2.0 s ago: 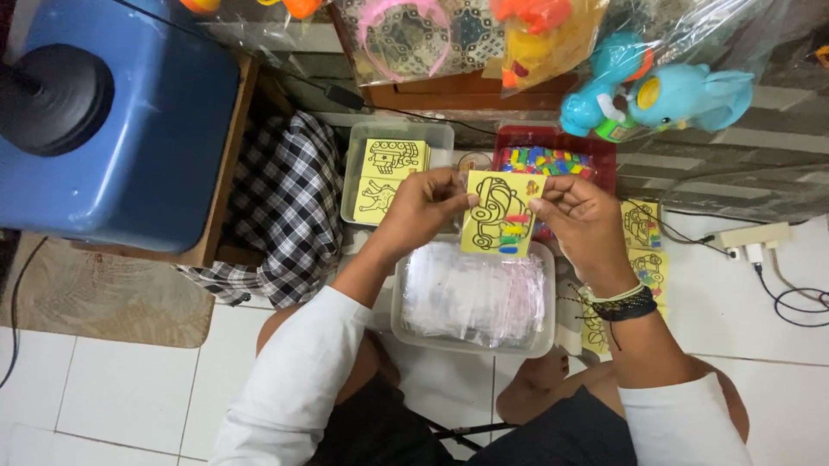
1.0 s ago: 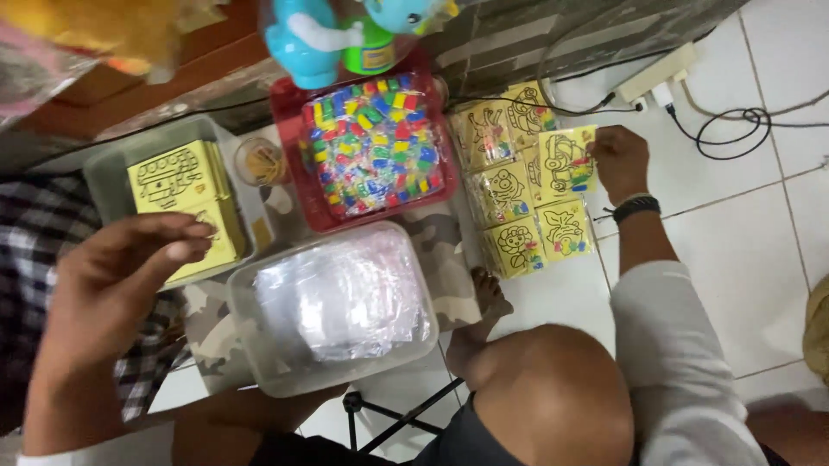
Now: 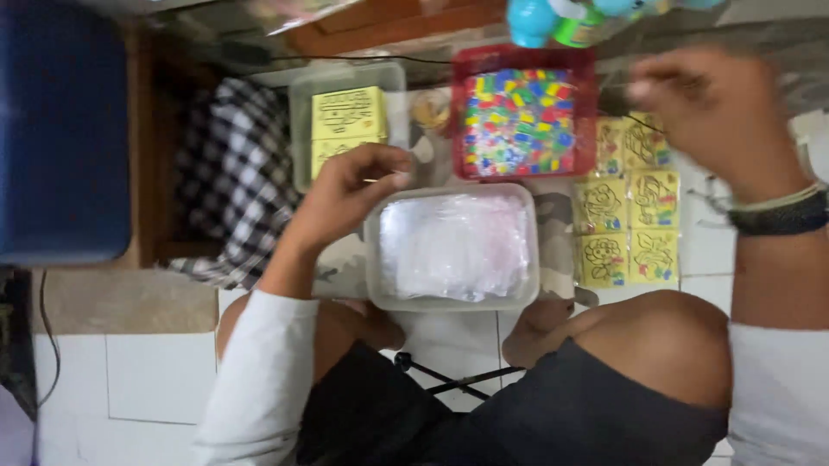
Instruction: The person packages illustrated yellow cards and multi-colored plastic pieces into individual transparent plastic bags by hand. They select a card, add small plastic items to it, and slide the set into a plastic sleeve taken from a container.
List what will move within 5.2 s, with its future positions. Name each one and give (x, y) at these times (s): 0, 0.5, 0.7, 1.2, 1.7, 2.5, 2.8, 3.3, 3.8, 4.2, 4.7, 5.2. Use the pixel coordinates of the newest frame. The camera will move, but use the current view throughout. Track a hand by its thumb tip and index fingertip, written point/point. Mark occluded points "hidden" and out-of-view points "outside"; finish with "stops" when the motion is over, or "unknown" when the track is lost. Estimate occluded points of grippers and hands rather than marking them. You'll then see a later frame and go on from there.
yellow deer card: (330, 158) (330, 158) (330, 158) (330, 158) (330, 158) (330, 158) (330, 158) (330, 158) (330, 158) (330, 158) (330, 158) (347, 160)
clear plastic bag: hidden hidden (443, 233) (441, 187) (446, 168) (429, 167) (428, 162) (422, 178) (240, 98) (213, 84) (207, 87) (207, 91)
left hand: (401, 183)/(407, 165) (366, 193)/(366, 170) (358, 193)/(359, 171) (422, 202)/(433, 195) (424, 192)/(432, 186) (422, 194)/(432, 189) (423, 196)/(427, 189) (427, 209)/(428, 205) (254, 135)/(249, 128) (233, 131)/(222, 117) (225, 132)/(217, 122) (219, 132)/(217, 124)
right hand: (642, 95)/(642, 71) (454, 238)/(463, 208) (471, 217)/(469, 215) (448, 190)/(447, 163) (468, 150)/(468, 127) (446, 179)/(458, 116) (447, 177)/(453, 129) (434, 205)/(433, 179) (376, 144)/(365, 133) (360, 164)/(377, 118) (365, 150)/(366, 135) (379, 153)/(378, 134)

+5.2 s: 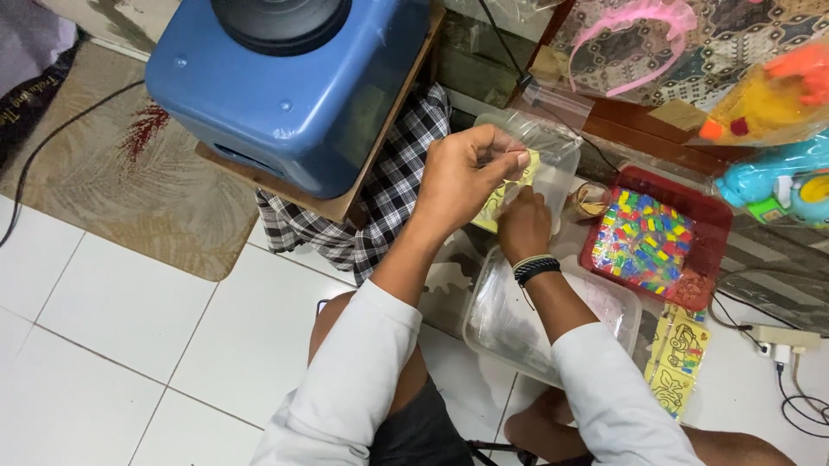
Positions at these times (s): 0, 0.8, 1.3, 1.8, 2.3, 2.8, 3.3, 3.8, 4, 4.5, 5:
yellow deer card: (495, 207) (744, 218) (742, 236) (721, 242) (695, 254) (637, 278) (634, 272) (594, 223) (597, 218) (613, 232) (633, 249)
clear plastic bag: (540, 127) (593, 202) (627, 256) (629, 261) (628, 263) (624, 269) (629, 255) (594, 208) (597, 202) (609, 219) (625, 237)
small packet of colored pieces: hidden hidden hidden hidden hidden hidden hidden hidden (624, 253) (770, 219) (768, 219)
left hand: (521, 158)/(521, 151) (571, 213)/(567, 217) (617, 257)/(618, 254) (613, 266)/(618, 256) (614, 271)/(614, 262) (625, 269)/(618, 266) (598, 280)/(607, 265) (567, 233)/(574, 214) (569, 228)/(572, 216) (587, 238)/(587, 229) (601, 255)/(602, 243)
right hand: (507, 212)/(516, 197) (743, 236)/(775, 222) (742, 250)/(756, 241) (732, 256)/(741, 240) (727, 251)/(724, 222) (648, 283)/(651, 263) (667, 254)/(670, 244) (616, 267)/(629, 249) (633, 258)/(631, 248) (794, 240)/(810, 225) (791, 234)/(797, 218)

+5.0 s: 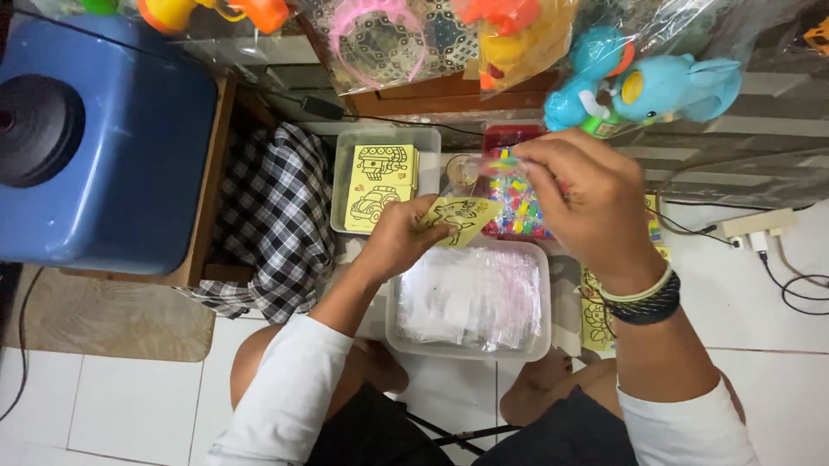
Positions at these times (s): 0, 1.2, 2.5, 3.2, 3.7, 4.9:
yellow deer card: (460, 219) (463, 227) (383, 172) (378, 175) (463, 210) (463, 221)
clear plastic bag: (466, 207) (469, 214) (383, 156) (377, 159) (468, 198) (466, 207)
small packet of colored pieces: (503, 162) (497, 191) (393, 173) (387, 177) (472, 216) (473, 221)
thin wooden stick: hidden hidden hidden (465, 156) (478, 175) hidden
left hand: (450, 232)/(448, 220) (450, 241)/(454, 228) (387, 188)/(379, 180) (380, 190)/(377, 179) (446, 228)/(446, 219) (468, 240)/(467, 191)
right hand: (530, 167)/(519, 152) (524, 183)/(519, 174) (471, 170)/(474, 157) (477, 157)/(480, 153) (496, 172)/(497, 160) (498, 189)/(499, 189)

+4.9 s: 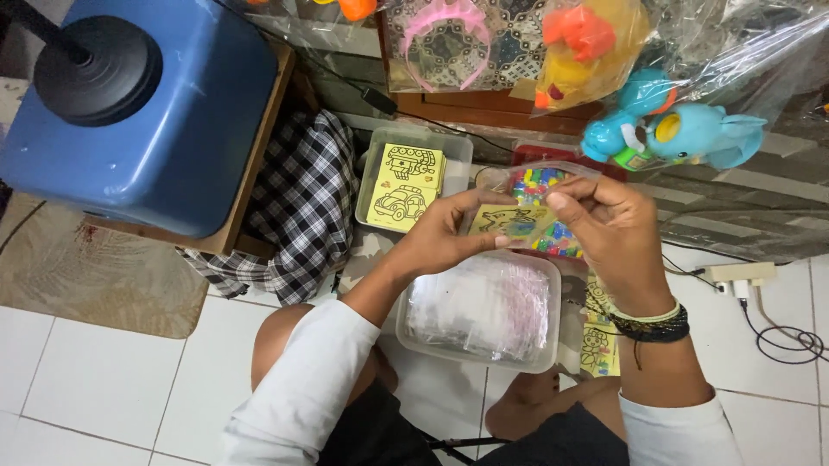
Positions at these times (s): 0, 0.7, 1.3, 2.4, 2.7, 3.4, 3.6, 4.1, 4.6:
yellow deer card: (510, 225) (510, 244) (519, 246) (501, 235) (500, 229) (501, 232) (508, 230) (652, 242) (652, 285)
clear plastic bag: (516, 212) (517, 230) (523, 234) (504, 226) (500, 225) (501, 232) (508, 230) (652, 242) (652, 285)
small packet of colored pieces: (521, 227) (520, 248) (536, 252) (515, 241) (511, 233) (510, 246) (519, 244) (676, 260) (669, 293)
left hand: (512, 244)/(518, 197) (503, 212)/(510, 192) (508, 229)/(497, 152) (490, 219)/(503, 199) (485, 220)/(493, 211) (478, 216)/(481, 205) (482, 214)/(484, 204) (502, 228)/(507, 215) (453, 221)/(454, 209)
right hand: (551, 200)/(551, 200) (556, 215)/(544, 225) (573, 204)/(552, 222) (534, 226)/(538, 209) (526, 228)/(531, 220) (534, 230)/(544, 204) (544, 219)/(555, 205) (710, 243)/(727, 231) (692, 283)/(697, 278)

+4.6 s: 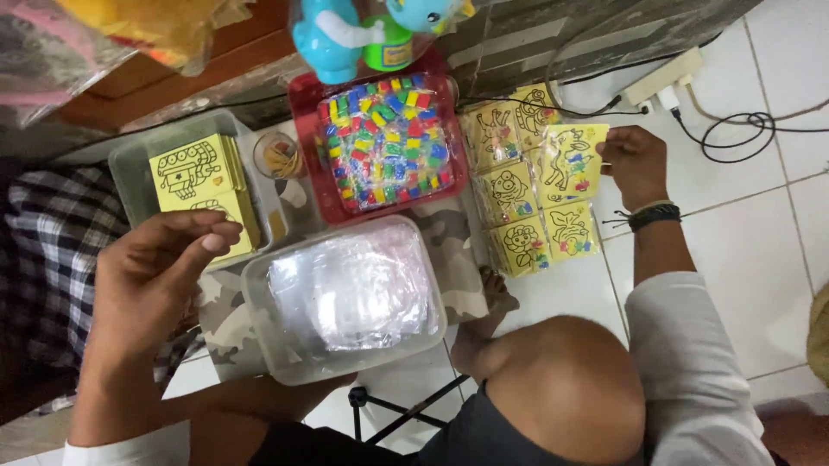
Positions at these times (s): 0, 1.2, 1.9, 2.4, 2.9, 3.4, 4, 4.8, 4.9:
yellow deer card: (571, 162) (559, 190) stops
clear plastic bag: (571, 162) (559, 190) stops
small packet of colored pieces: (579, 171) hidden (543, 222) stops
clear plastic bag: hidden hidden hidden (344, 262) (330, 261) (309, 256) (259, 234) (222, 233) (215, 229)
left hand: (216, 240)/(216, 223) (222, 247)/(227, 224) (265, 268)/(261, 247) (215, 278)/(211, 253) (293, 296)/(287, 243) (266, 257)/(266, 245) (185, 232)/(179, 215) (228, 268)/(239, 249) (224, 260)/(225, 244)
right hand: (602, 148)/(605, 140) (515, 146)/(514, 145) (357, 245)/(349, 227) (372, 262)/(374, 260) (355, 260)/(348, 259) (351, 251)/(345, 244) (325, 230)/(327, 215) (226, 199)/(200, 148) (230, 223)/(212, 179)

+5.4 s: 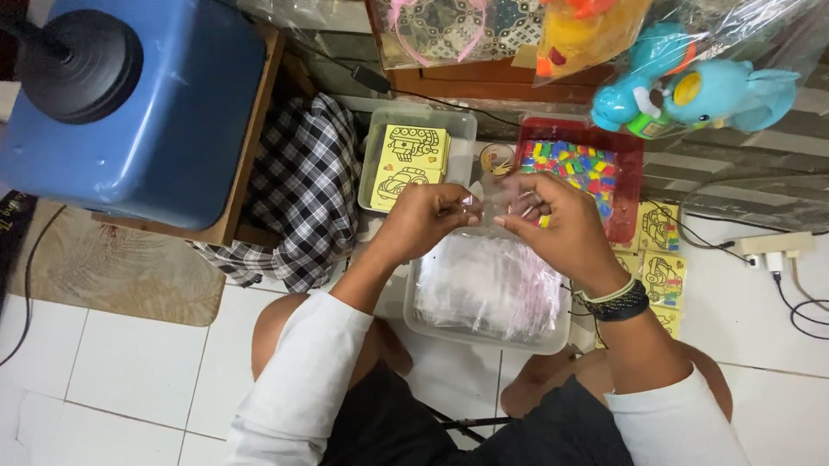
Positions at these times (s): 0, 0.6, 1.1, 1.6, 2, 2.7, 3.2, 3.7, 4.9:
clear plastic bag: (495, 203) (500, 197) (501, 188) (432, 211) (349, 203) (350, 215) (344, 223) (349, 225) (353, 227)
left hand: (472, 224)/(477, 213) (483, 217)/(490, 209) (489, 188)/(485, 180) (422, 230)/(427, 207) (328, 198)/(321, 188) (333, 208)/(327, 186) (328, 211)/(322, 194) (335, 219)/(328, 201) (337, 222)/(332, 200)
right hand: (497, 222)/(506, 190) (517, 188)/(521, 193) (530, 188)/(528, 185) (440, 216)/(452, 206) (381, 185)/(373, 169) (363, 195)/(365, 148) (364, 216)/(362, 127) (360, 210)/(372, 124) (373, 216)/(392, 124)

